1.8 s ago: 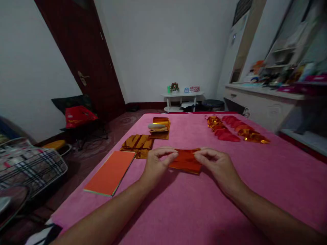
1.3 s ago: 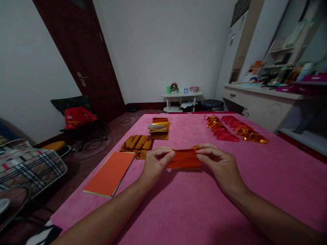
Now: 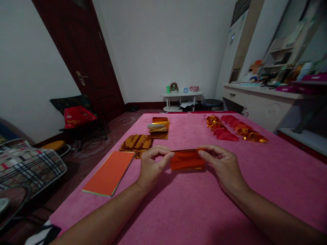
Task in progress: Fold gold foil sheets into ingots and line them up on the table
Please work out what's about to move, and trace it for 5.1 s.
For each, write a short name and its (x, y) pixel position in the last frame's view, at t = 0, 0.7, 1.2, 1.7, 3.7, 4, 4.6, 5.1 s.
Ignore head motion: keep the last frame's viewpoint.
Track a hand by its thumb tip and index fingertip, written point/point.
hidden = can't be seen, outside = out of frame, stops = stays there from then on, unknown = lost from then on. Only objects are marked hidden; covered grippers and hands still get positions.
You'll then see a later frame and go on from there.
gold foil sheet with white back: (188, 161) (190, 170) (186, 171) (196, 181) (185, 160) stops
left hand: (173, 153)/(172, 157) (184, 157)/(184, 161) (186, 162)/(191, 168) (188, 162)/(185, 170) (174, 174)/(178, 179) (178, 175)/(180, 180) (173, 167)/(180, 173) (176, 170)/(182, 174)
right hand: (200, 151)/(199, 148) (198, 155)/(198, 153) (191, 161)/(189, 165) (196, 163)/(198, 173) (192, 180)/(202, 160) (179, 190)/(182, 162) (185, 188)/(185, 164) (184, 190)/(185, 165)

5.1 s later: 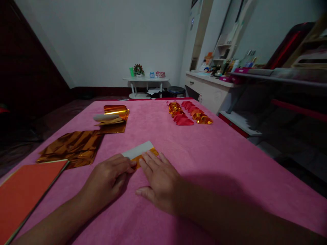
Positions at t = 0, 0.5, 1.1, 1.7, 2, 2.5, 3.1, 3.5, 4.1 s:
gold foil sheet with white back: (140, 153) (139, 154) (136, 155) (138, 157) (137, 156) (133, 154) (129, 156) (128, 144) (131, 158)
left hand: (129, 170)/(137, 173) (127, 172)/(135, 174) (128, 173)/(134, 177) (129, 175)/(131, 180) (117, 173)/(123, 177) (107, 151)/(111, 145) (113, 151)/(123, 155) (111, 153)/(102, 131) (129, 158)/(131, 154)
right hand: (135, 194)/(140, 161) (138, 187)/(137, 161) (138, 174)/(141, 148) (152, 163)/(159, 157) (148, 148)/(152, 138) (146, 155)/(150, 154) (139, 150)/(144, 157) (141, 147)/(142, 150) (139, 140)/(137, 151)

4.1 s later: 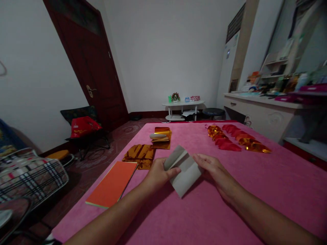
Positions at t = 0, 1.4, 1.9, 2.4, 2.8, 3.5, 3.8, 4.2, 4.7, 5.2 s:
gold foil sheet with white back: (183, 170) (187, 178) (186, 182) (188, 178) (184, 174) (184, 169) stops
right hand: (192, 156)/(188, 165) (199, 170)/(196, 172) (190, 178)/(189, 176) (203, 190)/(190, 178) (207, 185)/(189, 176) (193, 171)/(190, 177) (194, 170)/(196, 174) (195, 171)/(195, 171) (194, 170)/(195, 171) (192, 174)/(192, 169)

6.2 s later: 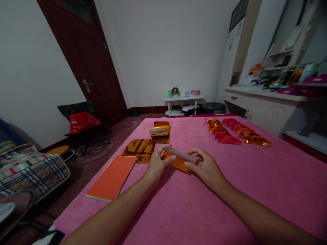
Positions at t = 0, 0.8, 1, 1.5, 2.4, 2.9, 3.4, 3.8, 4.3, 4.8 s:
gold foil sheet with white back: (179, 160) (193, 186) (193, 180) (194, 174) (191, 173) (191, 172) (192, 173) (192, 171) stops
left hand: (178, 156)/(172, 146) (194, 178)/(187, 157) (197, 179)/(190, 160) (194, 186)/(187, 157) (182, 182)/(195, 184) (188, 180)/(190, 182) (187, 178)/(189, 182) (187, 178)/(189, 182) (187, 177)/(185, 179) (189, 175)/(186, 175)
right hand: (186, 163)/(188, 156) (183, 166)/(185, 167) (188, 159)/(189, 163) (190, 158)/(190, 161) (203, 180)/(194, 180) (203, 187)/(198, 187) (204, 189)/(202, 188) (201, 188)/(192, 188) (201, 192)/(191, 191) (203, 194)/(191, 193)

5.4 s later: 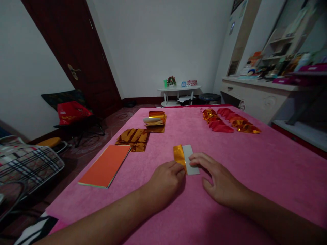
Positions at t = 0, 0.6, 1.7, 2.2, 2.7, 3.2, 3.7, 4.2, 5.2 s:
gold foil sheet with white back: (185, 159) (185, 159) (183, 157) (183, 156) (182, 156) (183, 157) (185, 157) (193, 162) (195, 182)
left hand: (186, 176)/(186, 177) (186, 179)/(188, 177) (186, 177)/(188, 174) (186, 178)/(189, 173) (187, 178)/(190, 174) (187, 178)/(191, 175) (189, 181)/(192, 177) (190, 179)/(185, 178) (183, 171)/(179, 165)
right hand: (207, 178)/(191, 168) (199, 166)/(191, 169) (192, 163)/(190, 168) (191, 164)/(189, 165) (190, 161)/(190, 162) (192, 160)/(194, 158) (179, 140)/(182, 143) (189, 152)/(189, 152) (211, 184)/(217, 190)

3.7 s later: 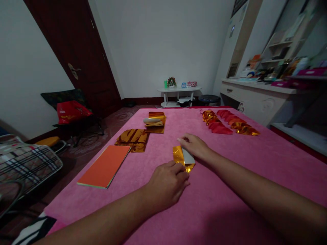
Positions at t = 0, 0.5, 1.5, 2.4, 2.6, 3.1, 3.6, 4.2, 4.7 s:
gold foil sheet with white back: (184, 158) (192, 163) (194, 184) (192, 181) (190, 176) (187, 173) stops
left hand: (188, 183)/(190, 179) (189, 180)/(184, 179) (182, 172)/(178, 166) (193, 170)/(195, 169) (195, 206)/(191, 187) (184, 198)/(189, 191) (184, 197)/(188, 192) (186, 197)/(191, 192) (179, 194)/(192, 189)
right hand: (179, 141)/(182, 144) (188, 153)/(188, 153) (210, 185)/(216, 191) (205, 179)/(195, 178) (204, 187)/(198, 183) (199, 182)/(194, 184) (194, 178)/(196, 181) (194, 177)/(196, 180) (196, 182)/(190, 183)

